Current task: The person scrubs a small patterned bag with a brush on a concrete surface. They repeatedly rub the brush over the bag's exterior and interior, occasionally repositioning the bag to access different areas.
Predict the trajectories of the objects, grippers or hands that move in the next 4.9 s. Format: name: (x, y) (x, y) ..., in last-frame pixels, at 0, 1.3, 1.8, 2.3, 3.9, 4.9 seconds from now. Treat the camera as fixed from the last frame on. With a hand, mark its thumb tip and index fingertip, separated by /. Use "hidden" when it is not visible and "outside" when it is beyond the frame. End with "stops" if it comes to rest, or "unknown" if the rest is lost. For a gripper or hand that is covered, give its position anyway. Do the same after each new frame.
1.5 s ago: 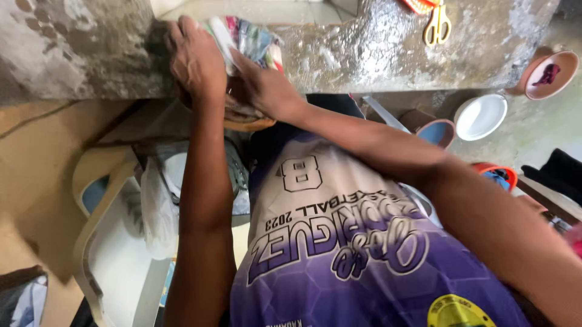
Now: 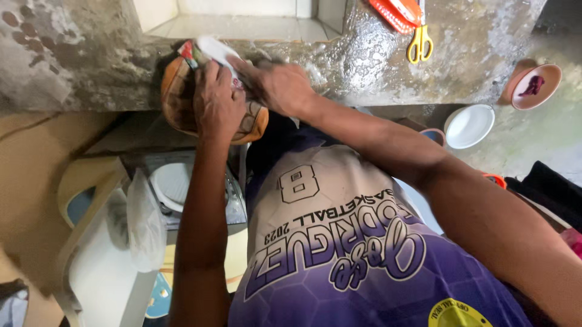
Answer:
small brown patterned bag with colorful lining: (207, 93) (238, 93) (242, 91) (242, 88) (215, 83) (222, 99)
white scrub brush with green bristles and handle: (227, 56) (259, 78) (252, 70) (257, 61) (256, 64) (242, 68)
left hand: (239, 86)/(230, 71) (226, 31)/(218, 29) (228, 23)/(221, 25) (226, 22)/(221, 26) (238, 95)/(230, 95) (257, 90)/(240, 93)
right hand: (250, 89)/(234, 46) (288, 100)/(265, 77) (286, 103)/(268, 75) (282, 104)/(267, 72) (278, 87)/(260, 60) unknown

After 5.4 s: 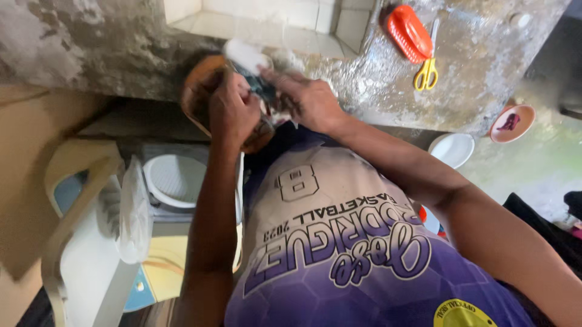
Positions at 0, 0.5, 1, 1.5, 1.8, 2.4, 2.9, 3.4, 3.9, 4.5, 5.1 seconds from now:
small brown patterned bag with colorful lining: (232, 98) (243, 98) (249, 91) (252, 87) (255, 90) (250, 90) (255, 92) (254, 89) (248, 92) (244, 97) (241, 91)
white scrub brush with green bristles and handle: (255, 64) (247, 49) (255, 56) (269, 79) (265, 70) (259, 37) (313, 72) (327, 88) (316, 58) (262, 74) (247, 43)
left hand: (252, 88)/(243, 82) (242, 82)/(226, 58) (243, 77)/(230, 62) (243, 77)/(228, 60) (243, 76)/(232, 62) (241, 77)/(223, 55) (243, 76)/(229, 68) (241, 75)/(226, 61) (258, 93)/(259, 84) (244, 94)/(240, 92) (246, 87)/(239, 84)
right hand: (296, 92)/(276, 61) (262, 91)/(256, 55) (286, 96)/(276, 61) (299, 122)/(283, 89) (284, 113)/(277, 76) (281, 81)/(268, 43) (324, 110)/(318, 79) (343, 113)/(333, 87) (323, 88)/(318, 64) (287, 98)/(272, 68) (268, 87)/(260, 57)

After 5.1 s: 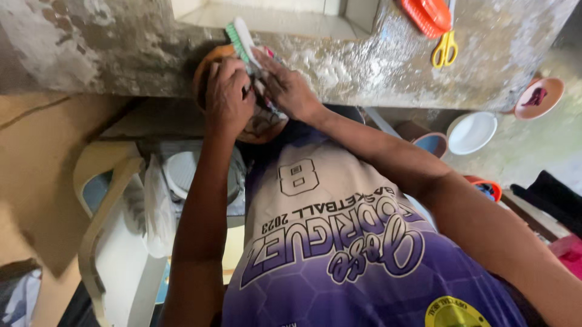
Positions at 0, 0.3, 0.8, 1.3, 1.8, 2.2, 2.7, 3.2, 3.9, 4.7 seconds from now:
small brown patterned bag with colorful lining: (247, 95) (254, 97) (258, 89) (262, 91) (268, 94) (260, 107) (255, 102) (255, 94) (261, 92) hidden
white scrub brush with green bristles and handle: (248, 47) (266, 86) (297, 79) (293, 50) (316, 55) (259, 56) (258, 56) (278, 59) (313, 88) (311, 107)
left hand: (252, 90)/(244, 88) (253, 91)/(245, 86) (256, 89)/(250, 84) (258, 89)/(253, 86) (265, 76)/(244, 52) (250, 71)/(238, 59) (241, 64)/(233, 51) (234, 60)/(220, 39) (265, 65)/(262, 69) unknown
right hand: (273, 89)/(262, 60) (283, 111)/(273, 87) (316, 111)/(305, 82) (305, 96)/(294, 64) (330, 90)/(325, 61) (275, 95)/(270, 62) (275, 102)/(273, 61) (300, 109)/(290, 72) (326, 112)/(319, 89) (325, 131)/(312, 103)

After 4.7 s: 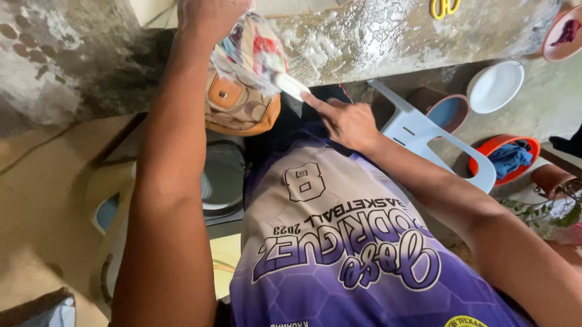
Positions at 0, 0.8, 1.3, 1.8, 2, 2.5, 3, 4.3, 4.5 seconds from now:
small brown patterned bag with colorful lining: hidden hidden (244, 105) (210, 59) (219, 48) (217, 43) (214, 42) (247, 31) (251, 33)
white scrub brush with green bristles and handle: (296, 90) (255, 31) (326, 1) outside outside (228, 65) (209, 81) (239, 52) (242, 87)
right hand: (317, 114)/(297, 85) (287, 69)/(275, 39) (335, 37)/(324, 32) outside (333, 20)/outside (273, 85)/(234, 68) (263, 95)/(235, 77) (289, 70)/(284, 67) (282, 82)/(259, 75)

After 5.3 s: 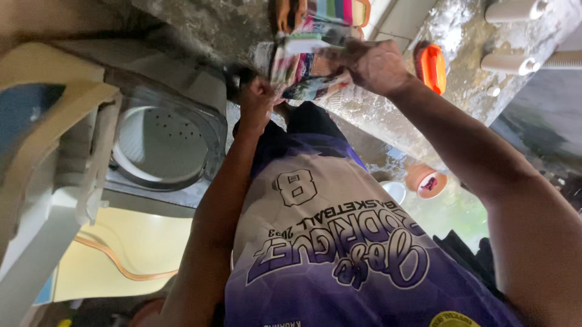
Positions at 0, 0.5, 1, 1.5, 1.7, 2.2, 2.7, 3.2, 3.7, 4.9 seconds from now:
small brown patterned bag with colorful lining: (314, 44) (313, 39) (305, 40) (310, 37) (314, 39) (297, 33) (297, 4) (308, 4) (351, 30) (271, 44)
white scrub brush with green bristles and handle: (311, 45) (290, 48) (285, 48) (287, 48) (287, 85) (323, 112) (353, 57) (308, 47) (408, 38) (378, 69)
left hand: (282, 84)/(272, 90) (282, 85)/(272, 91) (278, 87)/(271, 86) (278, 87)/(274, 84) (271, 87)/(265, 83) (269, 51)/(263, 39) (281, 75)/(277, 51) (283, 11)/(276, 18) (323, 14)/(320, 14) (254, 14)/(236, 24)
right hand: (335, 65)/(312, 47) (319, 64)/(292, 48) (321, 81)/(299, 64) (316, 78)/(295, 66) (314, 92)/(291, 76) (344, 136)/(329, 110) (364, 86)/(368, 64) (336, 81)/(337, 54) (417, 65)/(432, 36) (372, 99)/(393, 72)

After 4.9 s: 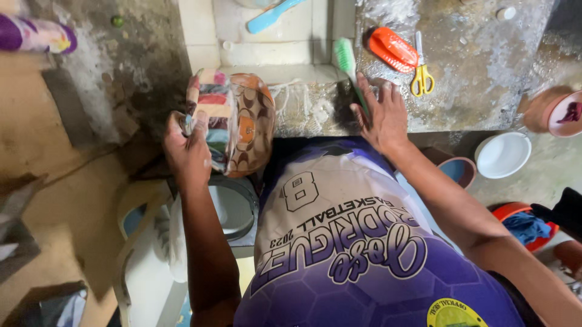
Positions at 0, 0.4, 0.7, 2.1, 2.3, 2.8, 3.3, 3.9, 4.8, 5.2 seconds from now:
small brown patterned bag with colorful lining: (229, 122) (257, 81) (263, 74) (272, 88) (268, 88) (266, 88) (265, 94) (251, 80) (233, 31) (240, 25)
white scrub brush with green bristles and handle: (351, 73) (315, 41) (315, 41) (315, 41) (315, 41) (315, 41) (315, 41) (317, 19) (259, 76) (276, 44)
left hand: (204, 113)/(198, 124) (205, 88)/(198, 66) (213, 98)/(197, 62) (256, 97)/(251, 99) (251, 95)/(249, 95) (247, 80)/(250, 76) (232, 79)/(237, 70) (211, 83)/(218, 70) (188, 37)/(207, 23) (196, 33)/(217, 16)
right hand: (351, 107)/(357, 74) (326, 101)/(312, 65) (313, 92)/(306, 51) (302, 94)/(303, 64) (301, 87)/(296, 66) (307, 81)/(297, 74) (316, 81)/(309, 67) (331, 49)/(319, 11) (291, 98)/(268, 55) (288, 96)/(266, 47)

